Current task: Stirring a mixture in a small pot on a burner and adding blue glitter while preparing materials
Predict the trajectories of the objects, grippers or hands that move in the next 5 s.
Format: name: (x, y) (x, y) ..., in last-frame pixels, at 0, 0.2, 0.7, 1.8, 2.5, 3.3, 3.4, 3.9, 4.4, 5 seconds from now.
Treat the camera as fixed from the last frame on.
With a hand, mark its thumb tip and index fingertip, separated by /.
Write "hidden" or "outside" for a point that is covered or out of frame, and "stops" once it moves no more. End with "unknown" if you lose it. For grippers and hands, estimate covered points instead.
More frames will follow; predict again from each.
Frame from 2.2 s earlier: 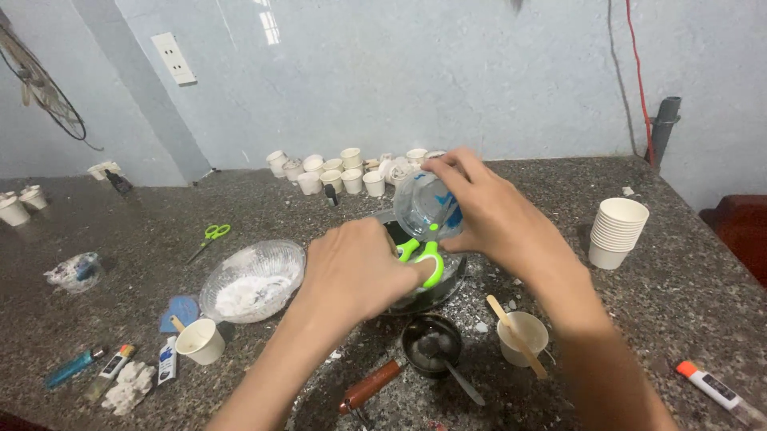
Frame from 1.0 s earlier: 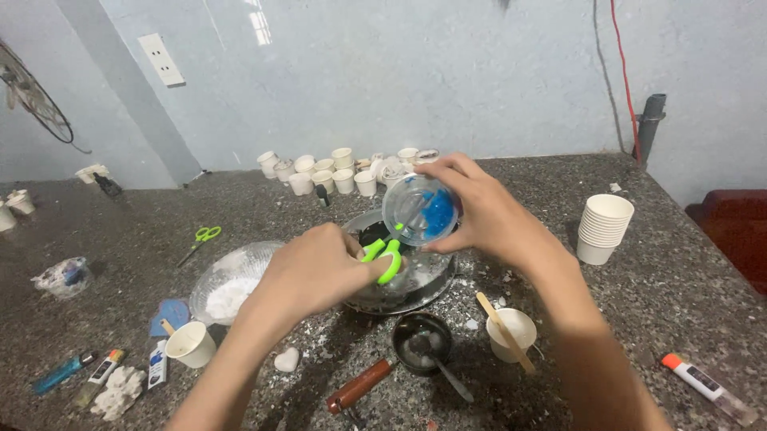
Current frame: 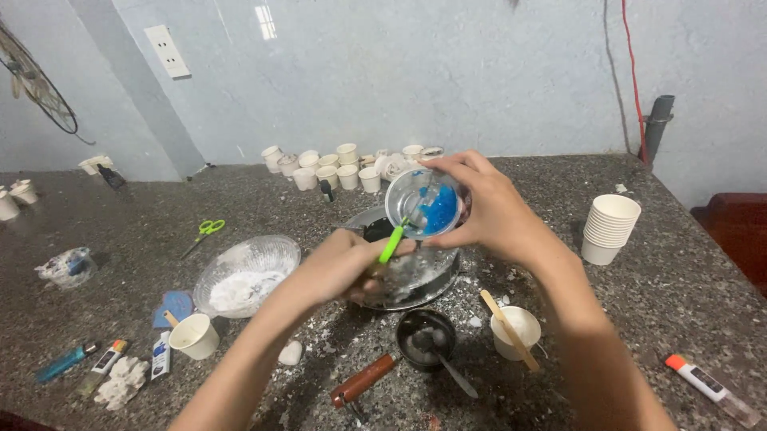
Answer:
large green-handled scissors: (397, 235) (400, 248) (405, 255) (414, 240) (409, 232) (388, 247) (382, 248) (388, 246) (389, 259) (378, 261)
clear plastic tub of blue gel: (424, 204) (423, 210) (417, 216) (412, 208) (425, 195) (429, 217) (427, 217) (428, 218) (407, 236) (404, 235)
left hand: (407, 245)/(381, 284) (398, 262)/(365, 294) (404, 271)/(368, 304) (421, 249)/(389, 286) (418, 234)/(401, 274) (364, 269)/(353, 258) (361, 273)/(348, 264) (372, 270)/(351, 263) (385, 276)/(346, 277) (376, 276)/(331, 269)
right hand: (431, 251)/(427, 166) (431, 259)/(419, 170) (425, 262)/(414, 170) (424, 267)/(411, 174) (408, 248)/(425, 162) (425, 261)/(422, 183) (426, 262)/(422, 186) (427, 266)/(422, 186) (422, 281)/(397, 198) (423, 283)/(399, 203)

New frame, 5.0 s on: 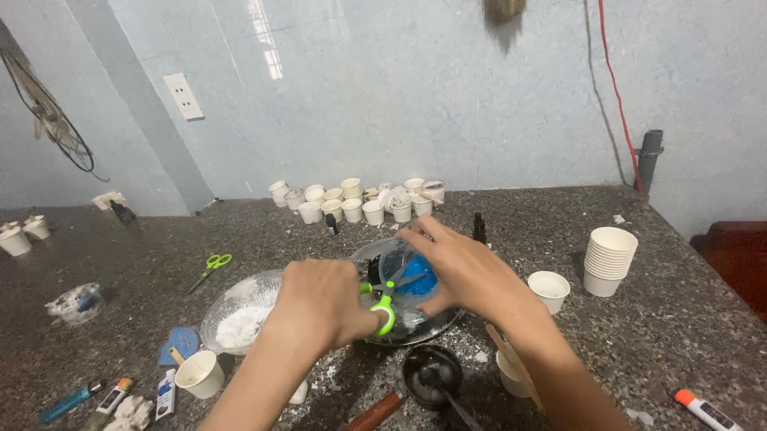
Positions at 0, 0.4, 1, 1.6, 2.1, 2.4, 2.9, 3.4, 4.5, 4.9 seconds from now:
large green-handled scissors: (385, 297) (387, 297) (392, 286) (387, 288) (393, 285) (387, 257) (368, 265) (360, 276) (373, 250) (371, 256)
clear plastic tub of blue gel: (410, 271) (403, 274) (414, 262) (419, 262) (419, 264) (463, 248) (504, 269) stops
white lighter with orange tip: (712, 415) (712, 415) (712, 415) (712, 415) (712, 415) (712, 415) (712, 415) (712, 415) (417, 258) (402, 255)
small chunk of blue gel: hidden hidden (417, 252) (426, 258) (427, 256) (424, 225) (399, 232) (387, 253) (384, 212) (393, 216)
left hand: (383, 312)/(339, 305) (377, 314)/(345, 306) (385, 305)/(348, 302) (381, 315)/(340, 301) (388, 300)/(349, 298) (382, 277)/(342, 299) (366, 287)/(326, 303) (357, 293)/(325, 302) (377, 271)/(366, 284) (372, 274)/(369, 289)
right hand: (430, 319)/(404, 239) (419, 326)/(393, 244) (422, 316)/(412, 228) (424, 315)/(417, 227) (424, 317)/(418, 230) (464, 294)/(470, 222) (490, 292)/(519, 250) (692, 358)/(690, 337) (429, 222)/(417, 258) (418, 224)/(419, 259)

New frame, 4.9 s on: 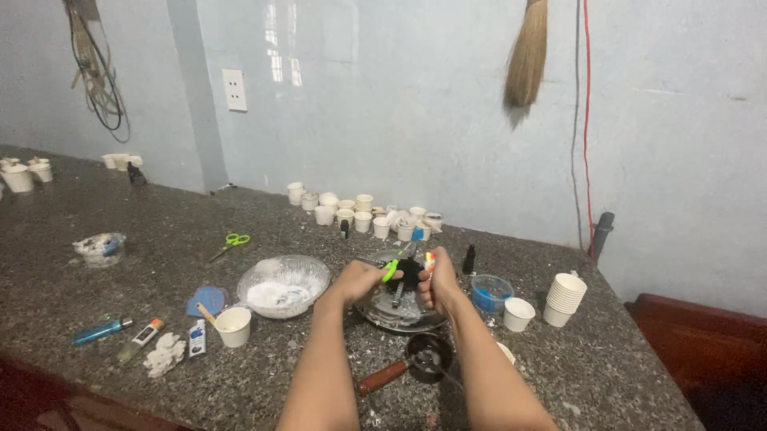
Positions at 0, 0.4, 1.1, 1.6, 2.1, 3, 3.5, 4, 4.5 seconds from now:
large green-handled scissors: (395, 262) (390, 265) (393, 270) (391, 285) (372, 267) (326, 298) (304, 328) (294, 335) (294, 335)
white lighter with orange tip: (429, 265) (433, 267) (461, 266) (517, 282) (533, 309) (573, 383) stops
small chunk of blue gel: (417, 236) (410, 237) (413, 246) (406, 267) (408, 285) (408, 285) (408, 285) (408, 285) hidden
left hand: (394, 276)/(387, 289) (397, 281)/(383, 296) (399, 286)/(387, 300) (383, 296)/(369, 294) (373, 280)/(356, 281) (310, 308)/(313, 306) (306, 328)/(291, 330) (367, 350)/(351, 361) (379, 382)/(379, 390)
right hand: (433, 246)/(428, 274) (435, 259)/(431, 280) (475, 259)/(462, 280) (535, 280)/(519, 300) (540, 315)/(544, 326) (491, 312)/(512, 296) (472, 307)/(494, 286) (471, 307)/(492, 286) (477, 304)/(489, 286)

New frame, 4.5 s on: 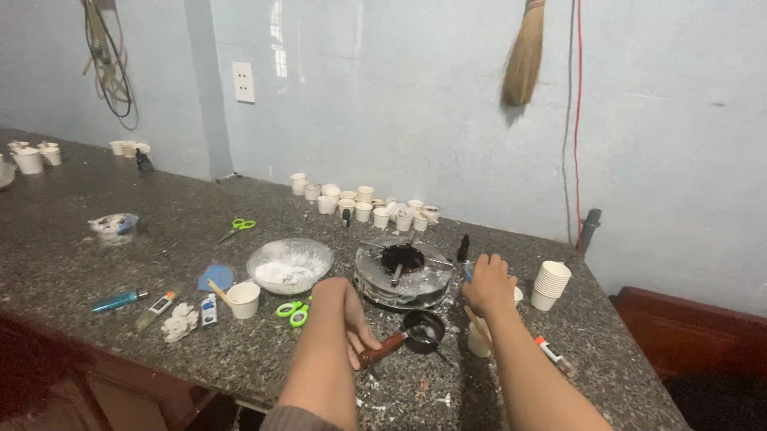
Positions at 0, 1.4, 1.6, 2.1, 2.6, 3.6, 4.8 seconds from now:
clear plastic tub of blue gel: (470, 273) hidden hidden (495, 274) stops
small black pot with wooden handle: (418, 333) (415, 252) (412, 252) (401, 259) stops
metal spoon: (437, 350) (439, 259) (437, 261) (432, 267) (431, 268) (425, 267) (424, 260)
left hand: (378, 348)/(377, 357) (406, 265)/(398, 273) (400, 263)/(392, 270) (396, 268)/(377, 275) (389, 278)/(365, 271) (357, 269)/(345, 266) (367, 270)/(347, 261)
right hand: (469, 283)/(480, 267) (458, 266)/(467, 267) (458, 274)/(467, 273) (454, 278)/(457, 272) (456, 279)/(459, 276) (441, 279)/(443, 274) (441, 269)/(442, 255)

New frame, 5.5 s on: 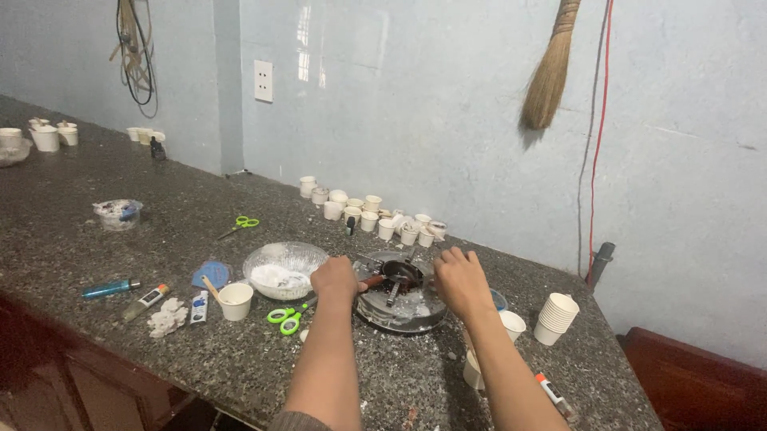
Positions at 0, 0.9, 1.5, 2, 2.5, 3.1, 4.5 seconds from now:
left hand: (365, 288)/(346, 276) (359, 288)/(346, 277) (354, 289)/(347, 280) (353, 288)/(348, 281) (350, 285)/(347, 280) (347, 280)/(346, 277) (355, 294)/(349, 278)
right hand: (439, 277)/(441, 274) (437, 285)/(437, 279) (444, 280)/(444, 267) (442, 277)/(443, 269) (446, 284)/(447, 274) (442, 289)/(439, 279) (439, 296)/(436, 281)

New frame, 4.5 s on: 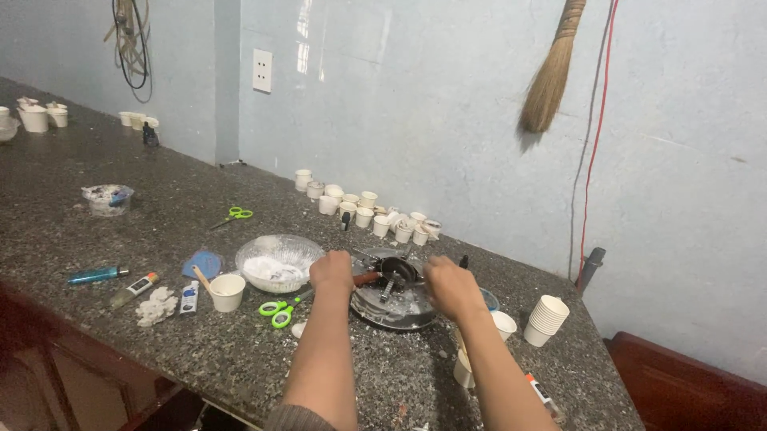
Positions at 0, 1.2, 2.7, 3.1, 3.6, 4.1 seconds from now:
right hand: (434, 296)/(431, 280) (430, 282)/(432, 277) (429, 272)/(434, 274) (431, 276)/(433, 277) (431, 288)/(429, 285) (431, 280)/(433, 280)

